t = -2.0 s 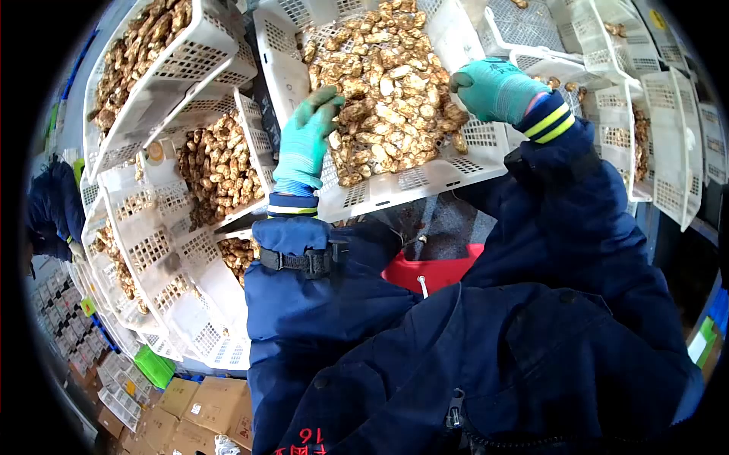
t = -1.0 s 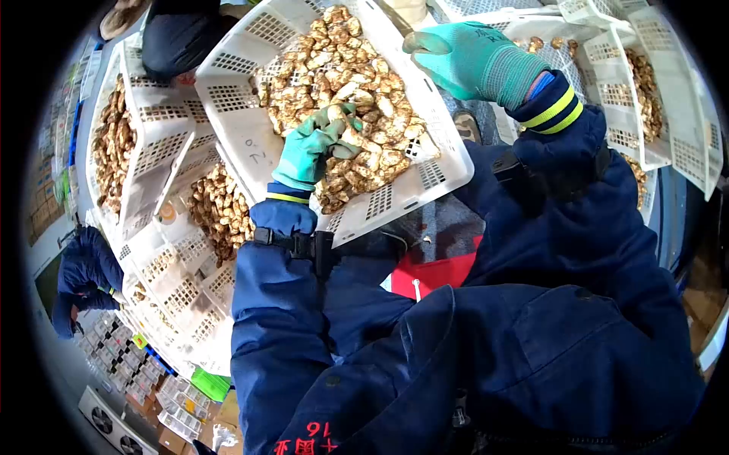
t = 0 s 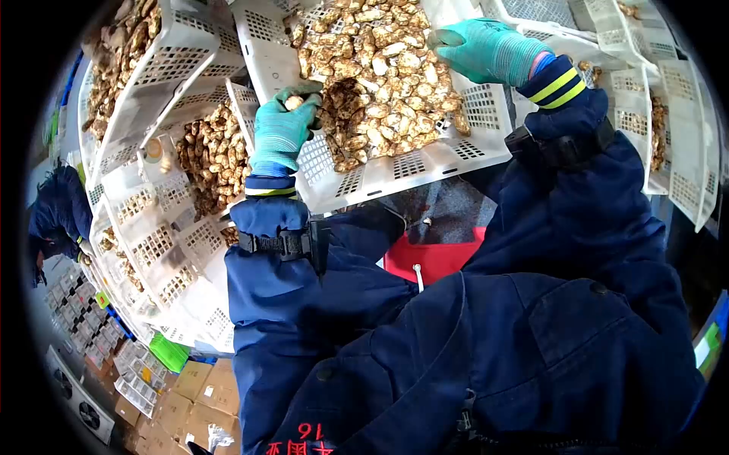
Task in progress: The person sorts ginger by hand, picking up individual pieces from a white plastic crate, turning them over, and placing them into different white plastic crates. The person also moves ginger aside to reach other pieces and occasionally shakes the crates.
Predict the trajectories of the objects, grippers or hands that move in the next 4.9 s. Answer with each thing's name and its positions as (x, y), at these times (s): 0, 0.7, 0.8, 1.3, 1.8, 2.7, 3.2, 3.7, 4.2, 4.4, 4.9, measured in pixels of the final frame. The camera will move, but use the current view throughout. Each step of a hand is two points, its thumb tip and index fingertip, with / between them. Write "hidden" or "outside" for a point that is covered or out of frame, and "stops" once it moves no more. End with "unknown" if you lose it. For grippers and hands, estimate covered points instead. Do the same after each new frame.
white plastic crate of ginger: (374, 85) (395, 65) (392, 66) (374, 71) (368, 64) stops
handful of ginger pieces: (296, 102) hidden hidden hidden (314, 123) (329, 110) (177, 248) (237, 311) (182, 227) hidden hidden
long pale ginger piece: hidden hidden hidden hidden hidden hidden hidden hidden (204, 269) (212, 275) (197, 252)
left hand: (319, 97)/(320, 86) (387, 131)/(385, 106) (385, 132)/(386, 109) (372, 133)/(371, 123) (289, 103)/(315, 73) (288, 95)/(330, 73) (151, 250)/(150, 193) (225, 313)/(220, 292) (179, 264)/(185, 246) (179, 273)/(194, 247) (177, 267)/(167, 209)
right hand: (457, 59)/(444, 49) (480, 67)/(475, 58) (472, 71)/(473, 61) (444, 87)/(433, 77) (419, 72)/(406, 69) (388, 37)/(370, 28) (388, 44)/(372, 41) (394, 70)/(383, 68) (401, 69)/(389, 65) (391, 77)/(383, 69) (324, 139)/(296, 121)

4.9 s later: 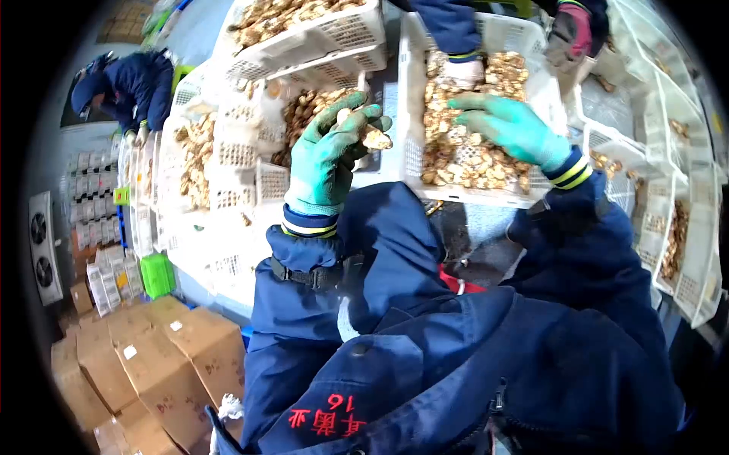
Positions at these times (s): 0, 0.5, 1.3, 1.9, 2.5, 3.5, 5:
long pale ginger piece: (367, 132) (475, 105) (464, 98) (479, 112) (465, 91) (476, 108) hidden
left hand: (353, 127)/(360, 98) (456, 85)/(472, 85) (473, 104)/(469, 94) (491, 110)/(488, 101) (477, 98)/(483, 93) (442, 80)/(465, 81) (491, 110)/(490, 96)
right hand: (472, 122)/(456, 108) (496, 118)/(485, 122) (479, 128)/(481, 98) (479, 138)/(475, 126) (484, 112)/(476, 115) (498, 108)/(478, 114) (695, 186)/(680, 158)

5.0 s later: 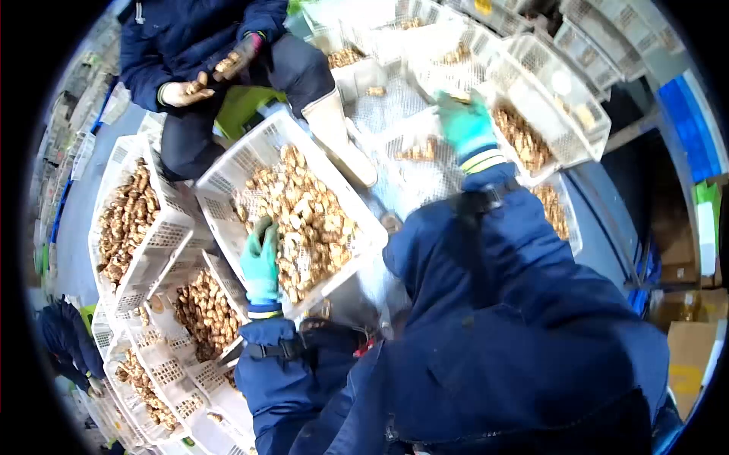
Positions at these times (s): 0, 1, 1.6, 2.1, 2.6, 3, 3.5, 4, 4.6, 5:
large handful of ginger pieces: hidden hidden hidden hidden hidden hidden (281, 285) (262, 282) (272, 279) (278, 276)
left hand: (270, 231)/(266, 220) (197, 278)/(210, 266) (207, 271)/(219, 259) (280, 265)/(285, 261) (309, 278)/(317, 272) (271, 259)/(278, 256) (267, 259)/(277, 257) (233, 266)/(254, 256) (296, 264)/(304, 267) (265, 257)/(272, 249)
right hand: (471, 93)/(442, 91) (318, 218)/(313, 218) (305, 247)/(302, 245) (300, 235)/(303, 232) (275, 245)/(259, 243) (289, 246)/(281, 241) (285, 244)/(283, 238) (292, 250)/(282, 238) (292, 247)/(290, 243) (284, 247)/(278, 244)

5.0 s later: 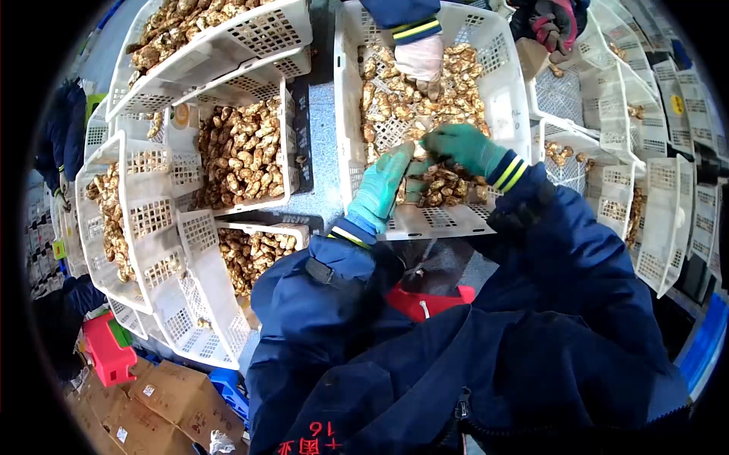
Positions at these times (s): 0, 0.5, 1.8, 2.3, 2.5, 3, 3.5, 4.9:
large handful of ginger pieces: (403, 185) (399, 175) (271, 135) (276, 140) (286, 138) (356, 144) (306, 130) (388, 138)
left hand: (407, 154)/(414, 146) (386, 138)/(426, 161) (239, 130)/(256, 107) (244, 139)/(266, 94) (240, 129)/(263, 100) (329, 120)/(363, 108) (258, 120)/(303, 84) (333, 112)/(388, 92)
right hand: (433, 156)/(424, 145) (375, 103)/(380, 82) (388, 168)/(372, 159) (401, 155)/(383, 139) (394, 145)/(390, 134) (374, 91)/(362, 73) (386, 172)/(376, 159) (489, 103)/(446, 91)

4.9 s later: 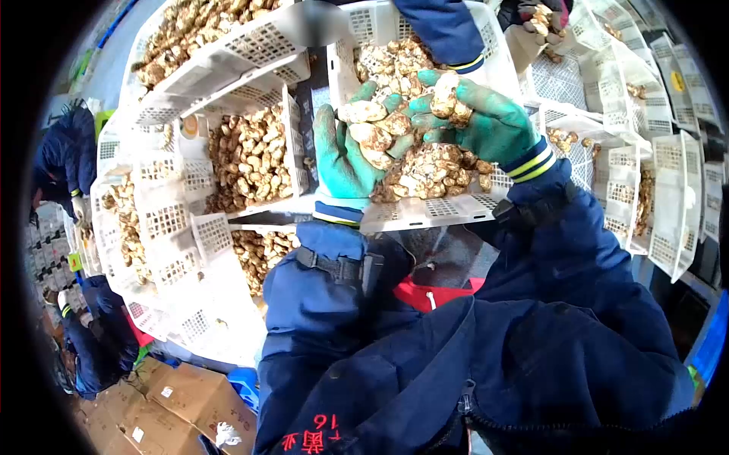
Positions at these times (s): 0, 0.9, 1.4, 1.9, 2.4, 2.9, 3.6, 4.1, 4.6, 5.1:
large handful of ginger pieces: (376, 130) (425, 111) (408, 119) (216, 238) (258, 318) (263, 309) hidden hidden hidden hidden
left hand: (322, 110)/(373, 88) (370, 95)/(420, 73) (354, 100)/(406, 75) (170, 267)/(187, 196) (225, 314)/(244, 305) (256, 310)/(246, 295) (153, 284)/(166, 253) (171, 275)/(186, 250) (142, 341)/(159, 268) (293, 116)/(331, 94)
right hand: (465, 86)/(426, 81) (470, 82)/(440, 62) (495, 71)/(444, 50) (481, 66)/(445, 51) (461, 79)/(429, 67) (454, 82)/(425, 72) (459, 83)/(427, 72) (496, 70)/(457, 54) (526, 44)/(500, 33) (546, 64)/(529, 50)

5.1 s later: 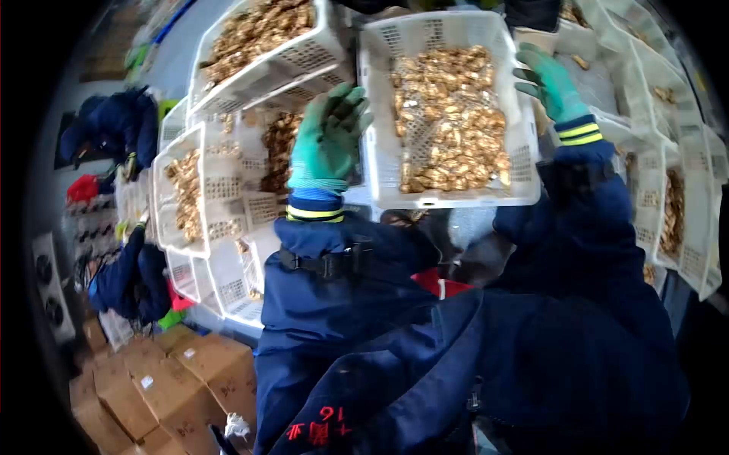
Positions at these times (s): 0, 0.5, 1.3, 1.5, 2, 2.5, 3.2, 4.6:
small handful of ginger pieces: hidden hidden hidden (458, 103) (390, 119) (379, 132) (372, 129) (339, 117)
left hand: (317, 98)/(345, 87) (348, 97)/(368, 92) (377, 101)/(393, 99) (397, 110)/(413, 113) (400, 117)/(407, 111) (375, 108)/(386, 100) (365, 103)/(381, 103) (312, 98)/(331, 98)
right hand: (532, 56)/(522, 47) (482, 118)/(488, 108) (458, 114)/(461, 102) (459, 109)/(469, 106) (432, 82)/(431, 72) (428, 74)/(430, 70) (416, 93)/(413, 83) (414, 167)/(412, 157)

